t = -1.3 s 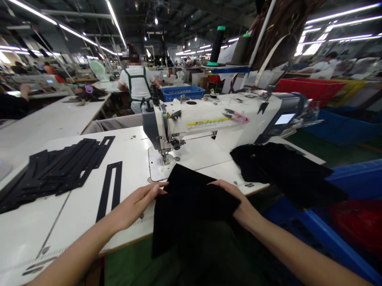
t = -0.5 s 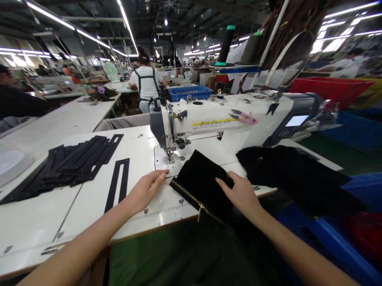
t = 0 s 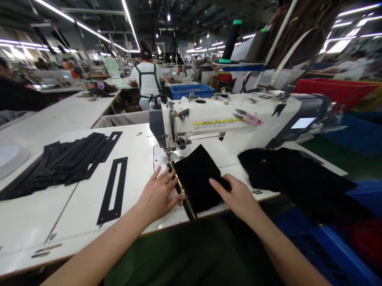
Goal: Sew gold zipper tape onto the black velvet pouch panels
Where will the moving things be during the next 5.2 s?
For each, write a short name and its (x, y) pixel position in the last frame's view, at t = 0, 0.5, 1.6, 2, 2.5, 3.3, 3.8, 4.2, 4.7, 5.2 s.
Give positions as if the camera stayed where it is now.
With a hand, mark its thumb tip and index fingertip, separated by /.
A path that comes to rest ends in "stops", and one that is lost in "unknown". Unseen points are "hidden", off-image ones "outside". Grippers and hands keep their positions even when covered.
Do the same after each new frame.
black velvet pouch panel with gold zipper: (198, 180) (199, 180) (201, 184) (201, 184) (203, 183) (201, 185) (196, 183) (197, 183) (196, 185) (199, 190)
black slotted zipper frame strip: (113, 189) (113, 189) (113, 189) (113, 189) (113, 189) (113, 189) (133, 217) (131, 217) (138, 210) (158, 199)
left hand: (184, 196)/(181, 177) (192, 205)/(180, 168) (189, 207)/(181, 169) (188, 196)/(182, 202) (189, 208)/(180, 166) (178, 209)/(172, 165) (133, 276)/(138, 206) (110, 248)/(137, 210) (123, 211)/(143, 194) (146, 178)/(157, 167)
right hand: (212, 178)/(219, 186) (209, 167)/(211, 166) (185, 176)/(180, 162) (187, 175)/(182, 165) (185, 179)/(180, 164) (183, 171)/(176, 162) (181, 176)/(176, 168) (176, 187)/(180, 193) (179, 180)/(173, 177) (181, 177)/(176, 170)

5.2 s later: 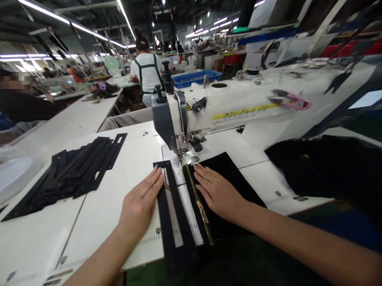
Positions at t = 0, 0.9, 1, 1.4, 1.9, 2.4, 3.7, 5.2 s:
black velvet pouch panel with gold zipper: (222, 199) (223, 194) (223, 193) (222, 191) (222, 194) (224, 194) (217, 181) (215, 175)
black slotted zipper frame strip: (173, 212) (187, 204) (186, 202) (186, 201) (190, 205) (196, 204) (194, 193) (189, 179)
left hand: (157, 189)/(169, 175) (183, 184)/(188, 175) (183, 184)/(188, 175) (184, 183)/(190, 173) (183, 183)/(191, 174) (182, 186)/(191, 178) (182, 171)/(189, 166) (179, 182)/(187, 176)
right hand: (199, 184)/(191, 174) (197, 188)/(187, 170) (197, 187)/(188, 169) (199, 187)/(191, 167) (199, 185)/(195, 167) (198, 190)/(187, 173) (194, 177)/(185, 164) (198, 209)/(189, 202)

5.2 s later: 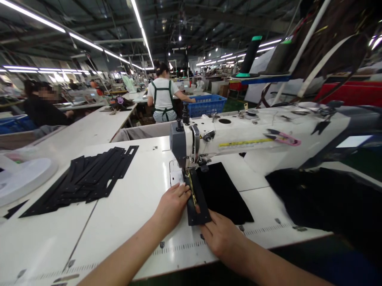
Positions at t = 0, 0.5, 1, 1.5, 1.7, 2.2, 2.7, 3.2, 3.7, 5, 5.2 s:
black velvet pouch panel with gold zipper: (220, 195) (219, 191) (217, 181) (214, 177) (214, 178) (213, 179) (217, 177) (216, 177) (214, 171) (212, 167) (212, 167)
black slotted zipper frame strip: (195, 196) (194, 191) (193, 185) (193, 181) (190, 181) (192, 184) (193, 184) (193, 180) (191, 175) (189, 171) (189, 172)
left hand: (186, 198)/(193, 193) (188, 195)/(193, 191) (187, 186)/(191, 184) (184, 184)/(191, 181) (184, 187)/(191, 181) (186, 190)/(194, 187) (186, 194)/(194, 189) (189, 197)/(194, 195) (188, 187)/(193, 186) (186, 181)/(189, 181) (186, 179)/(188, 180)
right hand: (202, 225)/(194, 218) (201, 220)/(195, 215) (199, 202)/(192, 201) (194, 191)/(191, 189) (193, 185)/(192, 183) (196, 178)/(194, 179) (197, 186)/(193, 183) (200, 201)/(192, 200) (197, 191)/(190, 191) (195, 179)/(190, 176) (194, 179)/(190, 178)

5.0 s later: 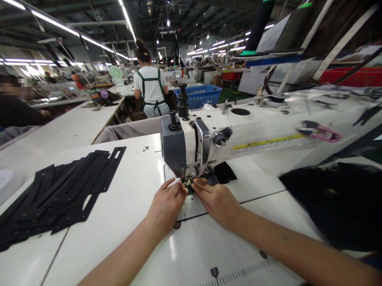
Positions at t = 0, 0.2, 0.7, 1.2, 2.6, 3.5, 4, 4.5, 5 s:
black velvet pouch panel with gold zipper: (218, 172) (218, 172) (218, 172) (211, 168) (221, 207) (243, 204) (226, 202) (227, 207) (229, 204)
black slotted zipper frame strip: (189, 180) (189, 181) (187, 180) (193, 178) (221, 197) (227, 180) (219, 178) (219, 179) (222, 179)
left hand: (185, 193)/(189, 191) (186, 191)/(188, 190) (185, 190)/(187, 191) (187, 196)/(191, 195) (232, 264)/(247, 239) (239, 231)/(247, 222) (179, 188)/(186, 188) (183, 195)/(189, 194) (190, 194)/(191, 193)
right hand: (198, 190)/(191, 186) (196, 189)/(190, 187) (196, 188)/(190, 187) (211, 182)/(209, 178) unknown

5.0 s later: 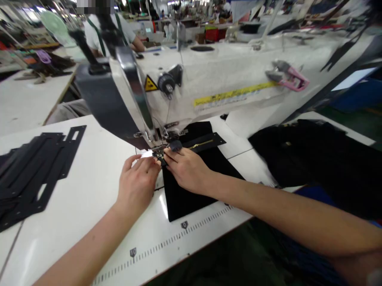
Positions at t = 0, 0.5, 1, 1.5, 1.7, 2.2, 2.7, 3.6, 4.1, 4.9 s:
black velvet pouch panel with gold zipper: (198, 171) (198, 168) (197, 166) (194, 166) (189, 187) (184, 213) (184, 218) (178, 217) (199, 188) (203, 188)
black slotted zipper frame strip: (192, 148) (193, 145) (190, 144) (188, 143) (178, 161) (176, 166) (179, 178) (168, 174) (159, 186) (172, 198)
left hand: (158, 168)/(162, 166) (157, 165)/(160, 165) (154, 163)/(158, 165) (153, 161)/(156, 162) (146, 183)/(156, 178) (158, 185)/(165, 180) (167, 182)/(169, 177) (168, 178)/(176, 175) (147, 200)/(158, 201) (157, 199)/(168, 179)
right hand: (168, 166)/(164, 157) (168, 164)/(163, 159) (167, 161)/(161, 157) (176, 157)/(169, 147) (206, 172)/(193, 161) (195, 165)/(204, 182) (196, 176)/(199, 190) (190, 209)/(177, 203) unknown

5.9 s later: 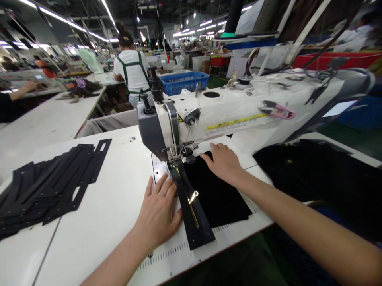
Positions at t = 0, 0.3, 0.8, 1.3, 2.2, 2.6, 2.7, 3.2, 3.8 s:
black velvet pouch panel with gold zipper: (215, 191) (215, 192) (209, 192) (207, 191) (206, 184) (205, 179) (205, 178) (206, 179) (204, 170)
black slotted zipper frame strip: (191, 203) (190, 202) (192, 206) (191, 207) (185, 194) (185, 191) (185, 190) (184, 190) (182, 183)
left hand: (179, 207)/(180, 185) (181, 206)/(179, 186) (179, 207)/(182, 184) (179, 206)/(182, 187) (173, 199)/(179, 185) (174, 196)/(180, 187) (174, 195)/(180, 186) (175, 197)/(181, 192) (174, 187)/(180, 182)
right hand: (204, 156)/(209, 151) (205, 152)/(206, 152) (185, 186)/(179, 174) (185, 186)/(178, 174) (185, 193)/(179, 177) (184, 192)/(179, 176) (183, 190)/(179, 175) (185, 193)/(179, 180) (183, 182)/(177, 172)

